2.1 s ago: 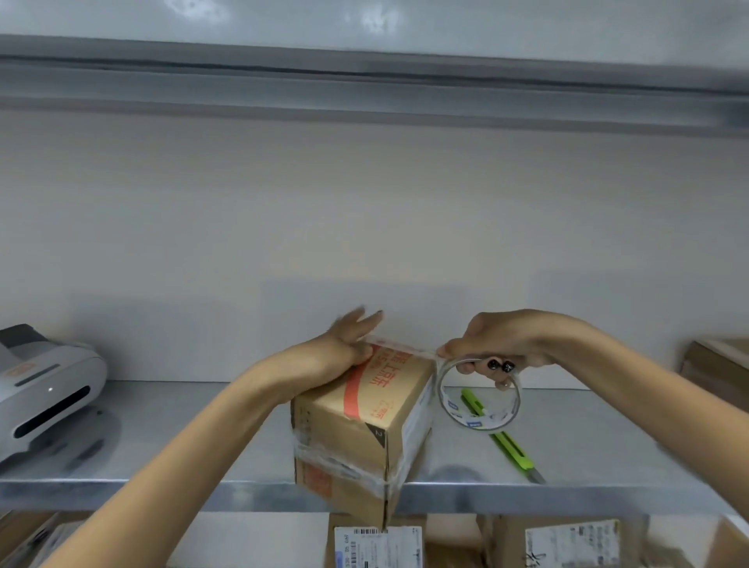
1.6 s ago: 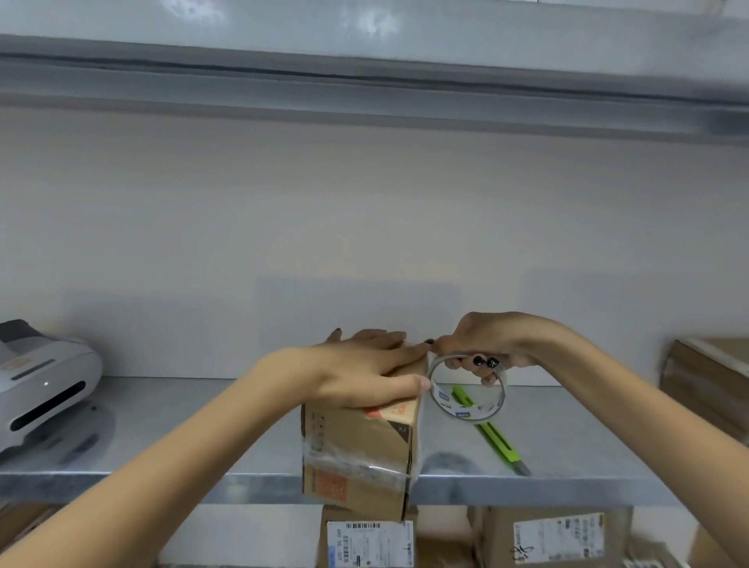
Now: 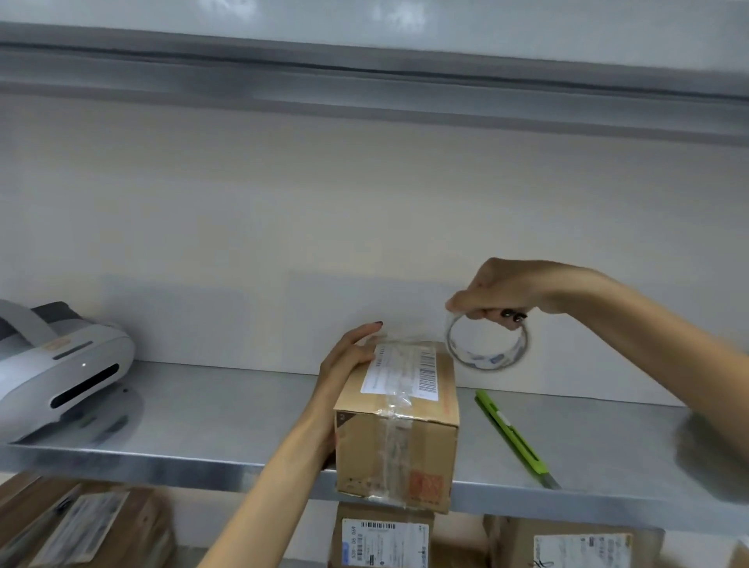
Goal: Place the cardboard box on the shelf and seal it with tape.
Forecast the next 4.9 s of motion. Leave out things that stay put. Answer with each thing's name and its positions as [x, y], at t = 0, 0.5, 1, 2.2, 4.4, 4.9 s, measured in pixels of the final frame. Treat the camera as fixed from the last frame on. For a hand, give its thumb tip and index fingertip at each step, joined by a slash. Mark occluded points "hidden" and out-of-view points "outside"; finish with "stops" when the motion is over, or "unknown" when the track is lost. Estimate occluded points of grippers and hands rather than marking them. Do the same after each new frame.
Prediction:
small cardboard box with red stripe: hidden [398, 423] [419, 428] [416, 426] [414, 435] [417, 439]
roll of clear tape: [487, 337] [496, 392] [496, 388] [456, 316] [471, 327] [509, 342]
right hand: [448, 307]/[484, 314] [456, 360]/[490, 366] [451, 360]/[480, 365] [423, 276]/[459, 298] [425, 299]/[451, 310] [453, 319]/[501, 324]

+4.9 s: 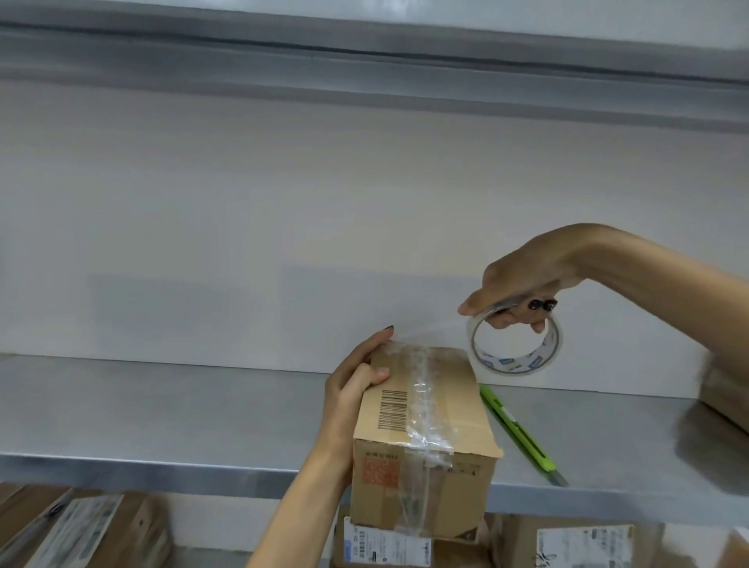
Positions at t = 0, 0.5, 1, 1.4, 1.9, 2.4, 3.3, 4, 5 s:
small cardboard box with red stripe: [423, 440] [415, 438] [428, 448] [433, 431] [405, 433] [413, 426] [426, 421] [451, 415] [448, 421]
roll of clear tape: [515, 338] [511, 391] [511, 385] [439, 299] [434, 319] [438, 340] [458, 339] stops
green utility knife: [521, 433] [521, 433] [521, 433] [521, 433] [521, 433] [521, 433] [525, 414] [477, 286] [444, 278]
left hand: [388, 372]/[397, 339] [387, 367]/[411, 325] [473, 381]/[461, 337] [395, 354]/[401, 332] [379, 366]/[386, 328] [381, 364]/[384, 328] [399, 352]/[408, 326] [415, 354]/[414, 324] [408, 354]/[413, 326]
right hand: [457, 315]/[508, 321] [459, 354]/[512, 362] [454, 348]/[496, 374] [433, 250]/[441, 287] [408, 298]/[441, 320] [416, 357]/[436, 352] [503, 399]/[520, 410] [424, 264]/[429, 275] [412, 280]/[430, 301]

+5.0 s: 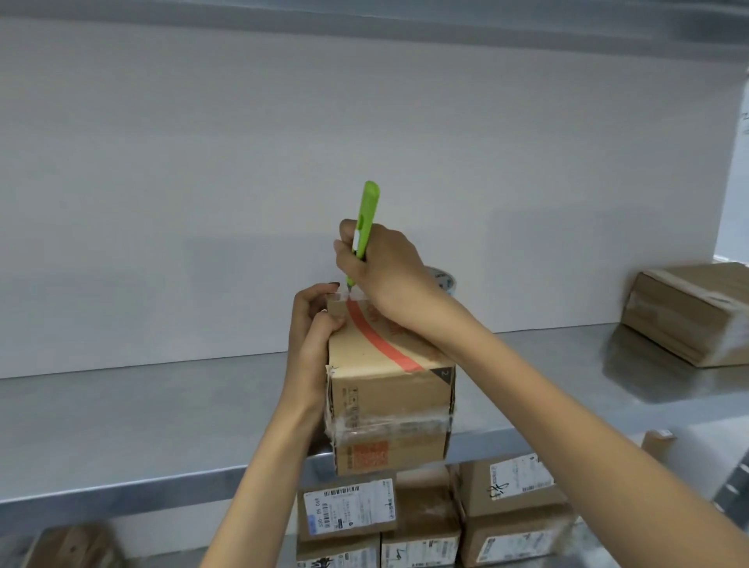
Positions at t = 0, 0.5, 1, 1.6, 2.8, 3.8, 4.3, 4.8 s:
roll of clear tape: [438, 285] [438, 285] [438, 285] [438, 285] [383, 279] [443, 282] [506, 234] [482, 234]
green utility knife: [364, 230] [385, 225] [465, 260] hidden hidden hidden [449, 426] [449, 426]
left hand: [340, 320]/[343, 288] [341, 318]/[345, 285] [339, 320]/[354, 292] [336, 323]/[353, 293] [345, 326]/[361, 295] [403, 222]/[411, 220] [399, 235]/[408, 233] [406, 222]/[413, 212]
right hand: [337, 237]/[357, 258] [344, 230]/[354, 250] [418, 253]/[415, 251] [433, 343]/[415, 326] [367, 273]/[368, 287] [412, 264]/[411, 200] [431, 260]/[440, 213] [446, 233]/[442, 209]

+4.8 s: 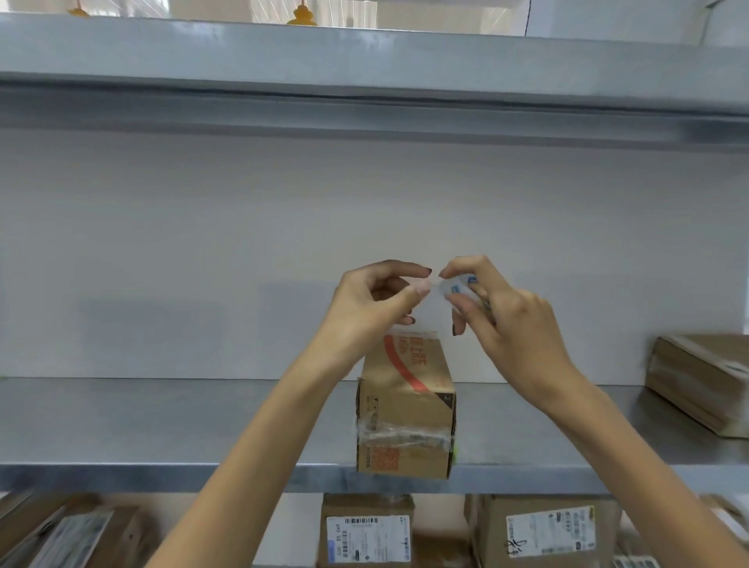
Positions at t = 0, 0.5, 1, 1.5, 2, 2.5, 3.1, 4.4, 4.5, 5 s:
small cardboard box with red stripe: [406, 404] [406, 404] [406, 404] [406, 404] [406, 404] [406, 404] [403, 404] [397, 408] [390, 406] [352, 412]
roll of clear tape: [468, 294] [463, 300] [468, 289] [450, 302] [486, 362] [490, 400] [494, 408] stops
left hand: [423, 281]/[430, 273] [442, 290]/[441, 296] [413, 286]/[426, 297] [424, 287]/[427, 301] [364, 312]/[364, 312] [344, 300]/[350, 339] [392, 320]/[397, 324] [353, 355]/[350, 328] [342, 354]/[349, 325] [324, 331]/[335, 328]
right hand: [452, 291]/[449, 274] [439, 303]/[448, 278] [426, 306]/[429, 285] [427, 295]/[435, 301] [459, 354]/[466, 345] [461, 386]/[463, 385] [412, 332]/[413, 340] [440, 351]/[401, 347] [425, 350]/[388, 336] [364, 340]/[343, 339]

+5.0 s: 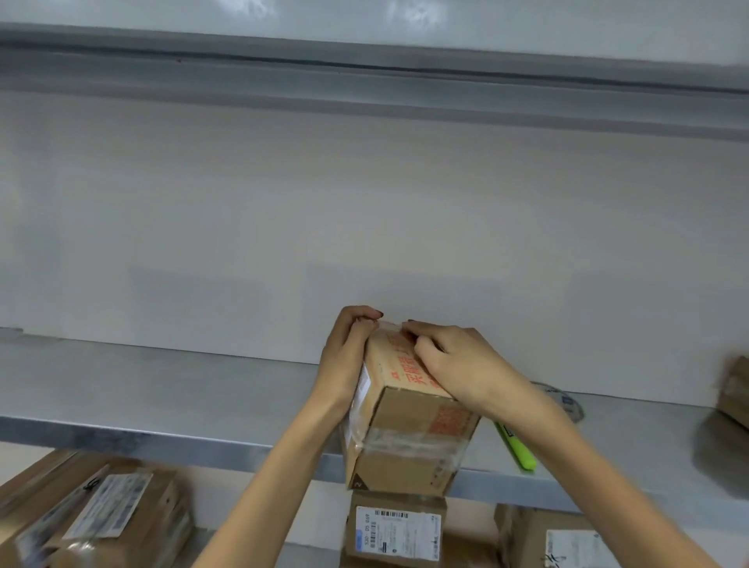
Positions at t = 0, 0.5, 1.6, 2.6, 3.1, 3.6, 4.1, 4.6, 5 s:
small cardboard box with red stripe: [410, 410] [397, 412] outside outside outside outside stops
left hand: [374, 320]/[385, 317] [347, 326]/[356, 331] outside outside outside outside outside outside outside
right hand: [418, 333]/[392, 330] [447, 372]/[436, 357] outside outside outside outside/[746, 560] outside outside outside

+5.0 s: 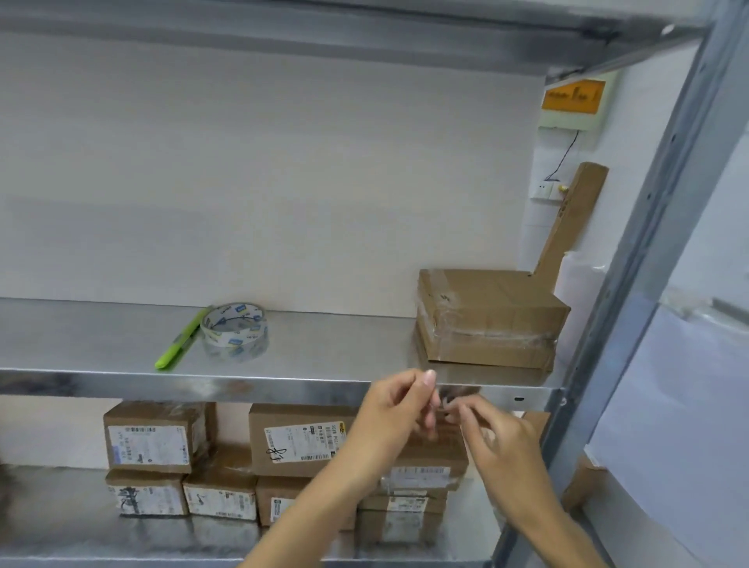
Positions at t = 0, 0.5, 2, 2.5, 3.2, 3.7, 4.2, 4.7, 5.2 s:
roll of clear tape: [234, 326] [234, 326] [234, 326] [234, 326] [234, 326] [234, 326] [234, 326] [229, 323] [195, 315]
plain brown cardboard box: [489, 317] [485, 315] [131, 307] [148, 317] [157, 310] [122, 288] [138, 291] [135, 290] [118, 289]
left hand: [431, 373]/[441, 408] [475, 318]/[444, 283] outside/[36, 255] [40, 273]/[58, 246] [36, 266]/[58, 253] outside/[25, 243] [25, 304]/outside [18, 290]/[6, 246] outside
right hand: [457, 408]/[441, 409] [509, 328]/[544, 294] [143, 246]/[157, 244] [154, 271]/[181, 243] [150, 269]/[172, 245] [70, 276]/[127, 224] [146, 298]/[149, 239] [208, 333]/[208, 310] [168, 314]/[160, 306]

